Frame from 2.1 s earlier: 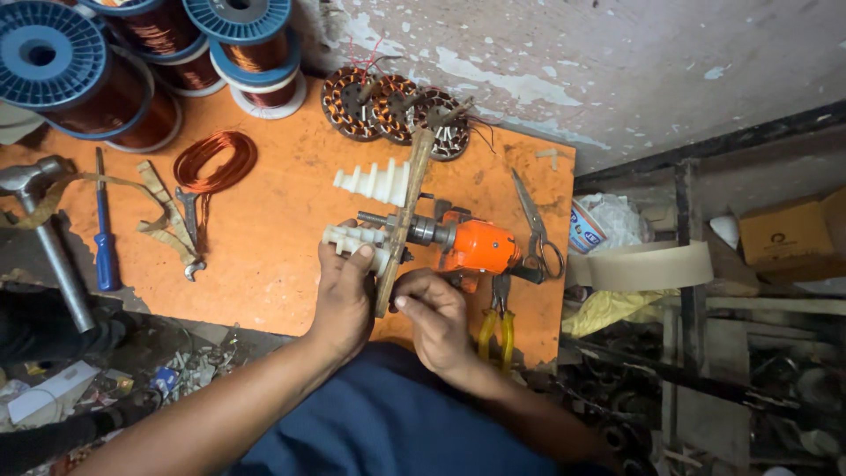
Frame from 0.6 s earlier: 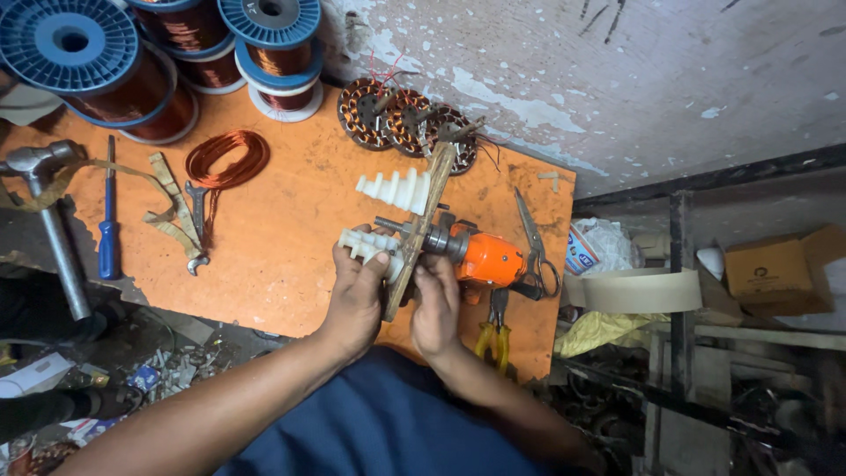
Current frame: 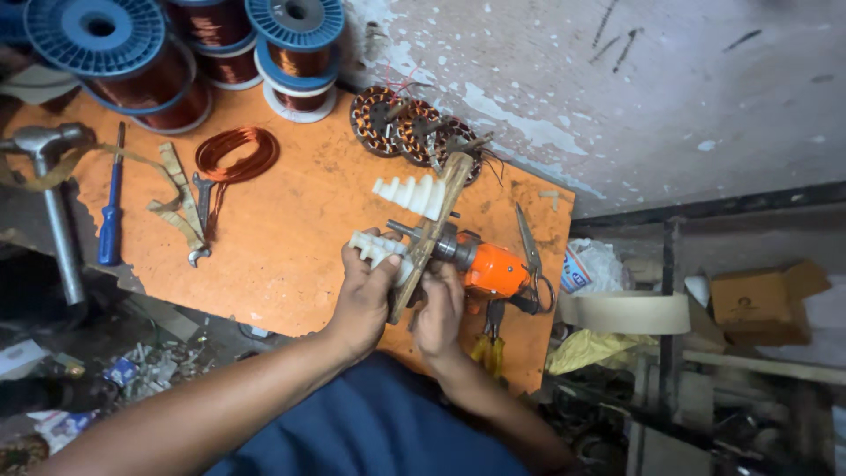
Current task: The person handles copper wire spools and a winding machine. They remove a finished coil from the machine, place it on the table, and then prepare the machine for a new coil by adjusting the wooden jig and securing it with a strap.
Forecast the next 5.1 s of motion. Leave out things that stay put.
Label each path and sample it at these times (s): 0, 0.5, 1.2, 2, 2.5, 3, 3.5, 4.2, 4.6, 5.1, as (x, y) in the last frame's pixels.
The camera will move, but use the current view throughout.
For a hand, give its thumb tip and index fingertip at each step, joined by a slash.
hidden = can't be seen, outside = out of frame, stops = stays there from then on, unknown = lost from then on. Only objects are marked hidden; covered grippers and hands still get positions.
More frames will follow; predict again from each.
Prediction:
beige cloth measuring tape: (181, 198) (181, 198) (181, 198) (181, 198) (181, 198) (138, 200) (78, 203) (128, 190) (231, 254) (294, 291)
wooden winding jig with white stepped cones: (426, 239) (420, 229) (413, 227) (420, 234) stops
left hand: (390, 259)/(380, 237) (421, 263)/(395, 234) (423, 267)/(397, 238) (403, 245)/(390, 224) (70, 164)/(33, 165) unknown
right hand: (438, 273)/(419, 272) (458, 266)/(434, 242) (441, 269)/(430, 250) (453, 259)/(433, 258) outside (524, 466)/(540, 457) (312, 371)/(309, 356) (300, 361)/(296, 349) (325, 308)/(299, 294) (404, 383)/(403, 372)

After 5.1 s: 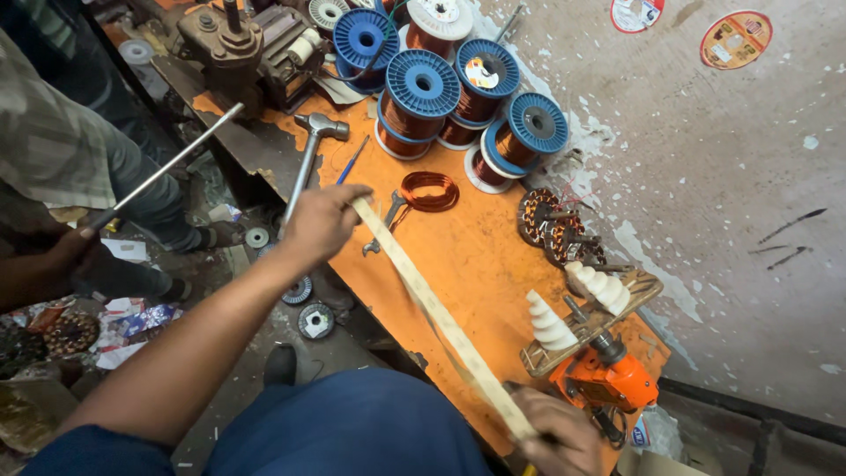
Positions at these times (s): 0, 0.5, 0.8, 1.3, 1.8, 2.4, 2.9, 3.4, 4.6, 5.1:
beige cloth measuring tape: (443, 321) (458, 304) (446, 305) (448, 239) (461, 306) (441, 319) (466, 313) (507, 309) (546, 328) (554, 290)
left hand: (359, 206)/(369, 190) (350, 185)/(354, 175) (360, 181)/(370, 167) (435, 261)/(427, 178) (470, 289)/(469, 290) (468, 283)/(489, 274) (488, 285)/(489, 275) (600, 252)/(583, 253) (540, 290)/(536, 289) (548, 282)/(543, 286)
right hand: (530, 445)/(525, 436) (585, 443)/(588, 442) (551, 442)/(556, 432) (464, 402)/(468, 372) (447, 361)/(433, 330) (453, 349)/(432, 340) (463, 337)/(455, 332) (483, 338)/(468, 334) (539, 341)/(562, 326) (582, 281)/(594, 279)

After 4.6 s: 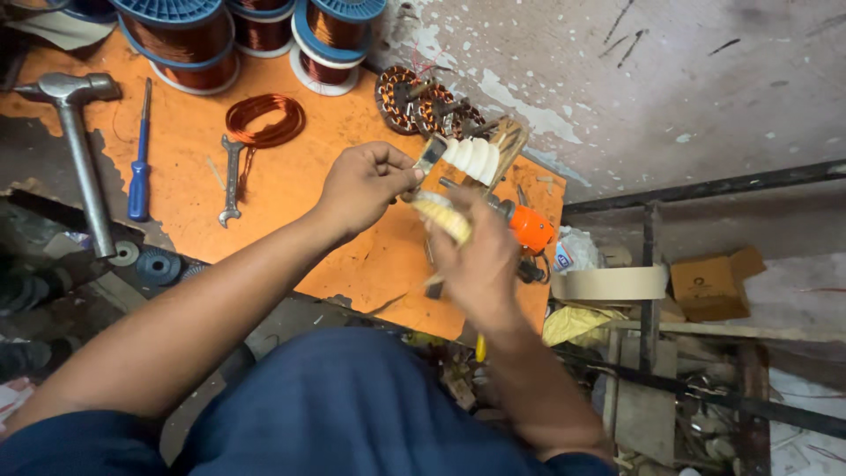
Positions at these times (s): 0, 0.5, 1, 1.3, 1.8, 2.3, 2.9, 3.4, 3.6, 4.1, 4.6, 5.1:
beige cloth measuring tape: (439, 209) (426, 170) (429, 167) (429, 167) (427, 168) (427, 169) (427, 160) (413, 340) (568, 292) (246, 115) (309, 153) (309, 153)
yellow-handled pliers: (481, 346) (481, 346) (481, 346) (481, 346) (481, 346) (481, 346) (481, 346) (481, 346) (481, 346) (481, 346) (489, 314) (482, 343)
wooden winding jig with white stepped cones: (486, 178) (486, 178) (486, 178) (486, 178) (486, 178) (486, 178) (486, 178) (486, 178) (486, 178) (486, 178) (486, 178) (475, 199)
left hand: (416, 175)/(412, 176) (421, 163)/(419, 169) (418, 164)/(413, 170) (414, 164)/(409, 170) (417, 179)/(401, 173) (407, 179)/(405, 180) (412, 198)/(407, 184) (373, 381)/(387, 280) (406, 324)/(384, 325) (301, 24)/(314, 41) (381, 213)/(394, 212) (405, 198)/(417, 226)
right hand: (431, 227)/(446, 203) (449, 148)/(459, 141) (448, 138)/(463, 144) (448, 136)/(465, 142) (445, 136)/(463, 138) (446, 139)/(462, 141) (448, 154)/(465, 151) (474, 348)/(458, 329) (658, 243)/(634, 230) (556, 287)/(560, 263) (454, 343)/(488, 315) (473, 360)/(478, 348)

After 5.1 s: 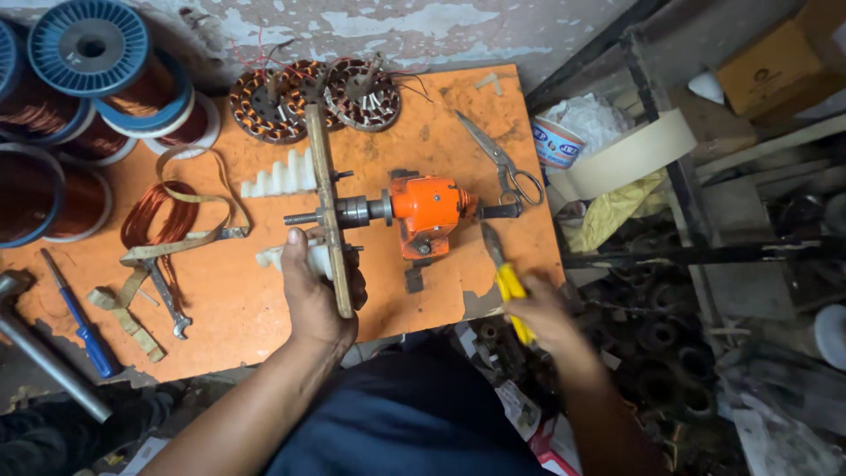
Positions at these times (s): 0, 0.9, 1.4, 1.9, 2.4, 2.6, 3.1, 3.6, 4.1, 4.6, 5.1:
yellow-handled pliers: (510, 284) (371, 294) (366, 285) (362, 288) (360, 287) (355, 276) (357, 259) (358, 249) hidden hidden hidden
left hand: (289, 232)/(330, 244) (286, 232)/(338, 242) (287, 230)/(345, 245) (294, 229)/(337, 242) (293, 232)/(340, 245) (290, 227)/(336, 240) (293, 227)/(343, 234) (294, 226)/(341, 228) (296, 225)/(344, 234) stops
right hand: (505, 308)/(507, 291) (372, 324)/(371, 277) (364, 307)/(355, 257) (348, 318)/(355, 266) (345, 317)/(350, 288) (328, 282)/(340, 245) (338, 262)/(346, 227) (334, 256)/(345, 222) (331, 252)/(342, 220) (343, 285)/(351, 256) (340, 298)/(351, 262)

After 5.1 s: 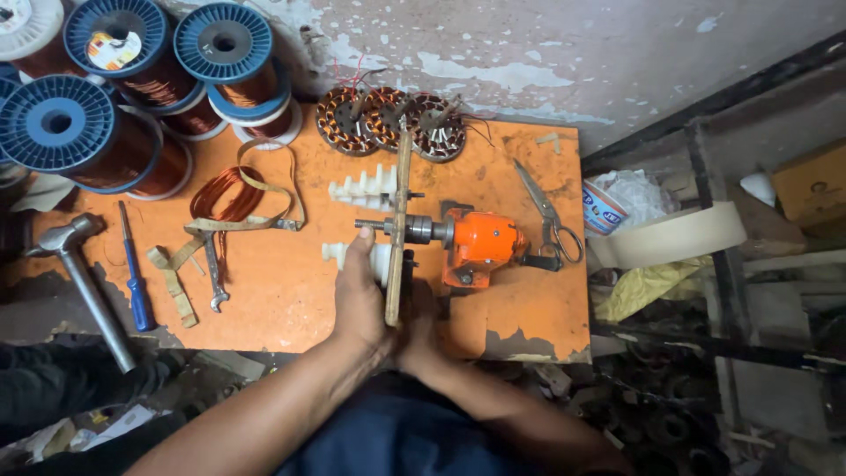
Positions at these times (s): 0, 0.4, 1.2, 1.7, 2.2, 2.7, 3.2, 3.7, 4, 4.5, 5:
yellow-handled pliers: hidden hidden hidden hidden (433, 341) (373, 349) (268, 265) stops
left hand: (360, 234)/(392, 252) (361, 235)/(393, 244) (359, 231)/(391, 242) (365, 231)/(395, 249) (379, 235)/(378, 243) (364, 255)/(364, 256) (242, 330)/(249, 337) (325, 325)/(330, 323) (390, 410)/(403, 363) (369, 211)/(377, 207) (372, 216)/(371, 215)
right hand: (370, 311)/(388, 279) (369, 274)/(381, 250) (369, 276)/(384, 238) (364, 311)/(373, 279) (406, 372)/(417, 365) (380, 348)/(377, 341) (354, 339)/(356, 327) (505, 351)/(495, 349) (456, 399)/(452, 401) (454, 301)/(427, 268) (402, 311)/(394, 274)

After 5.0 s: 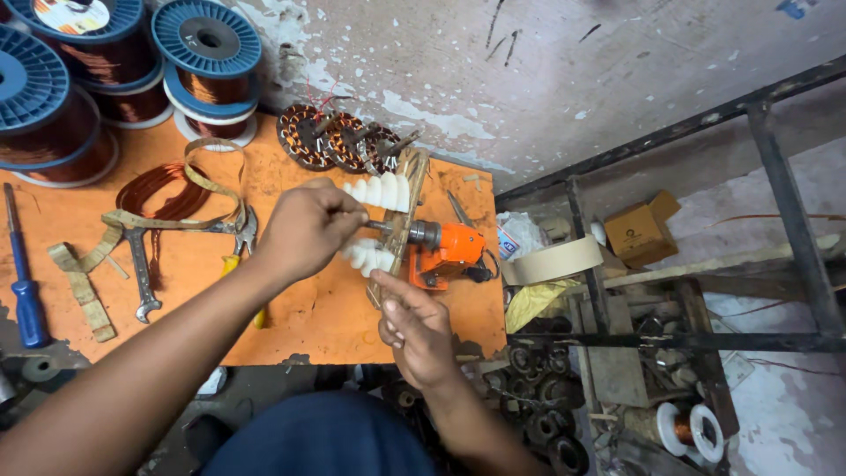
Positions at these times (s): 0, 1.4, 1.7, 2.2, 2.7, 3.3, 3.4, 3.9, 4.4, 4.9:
wooden winding jig with white stepped cones: (397, 229) (397, 229) (397, 229) (397, 229) (397, 229) (397, 229) (397, 229) (397, 229) (385, 234) (382, 207)
left hand: (357, 224)/(352, 223) (355, 228)/(351, 233) (353, 211)/(351, 217) (354, 213)/(348, 218) (353, 212)/(348, 220) (360, 221)/(353, 219) (359, 218)/(352, 224) (339, 271)/(345, 263) (326, 325)/(338, 325) (328, 320)/(337, 325)
right hand: (390, 305)/(377, 275) (375, 331)/(371, 294) (372, 333)/(372, 294) (370, 342)/(373, 295) (365, 342)/(371, 295) (369, 334)/(354, 316) (362, 335)/(346, 322) (361, 351)/(353, 328) (460, 295)/(466, 265) (467, 301)/(473, 289)

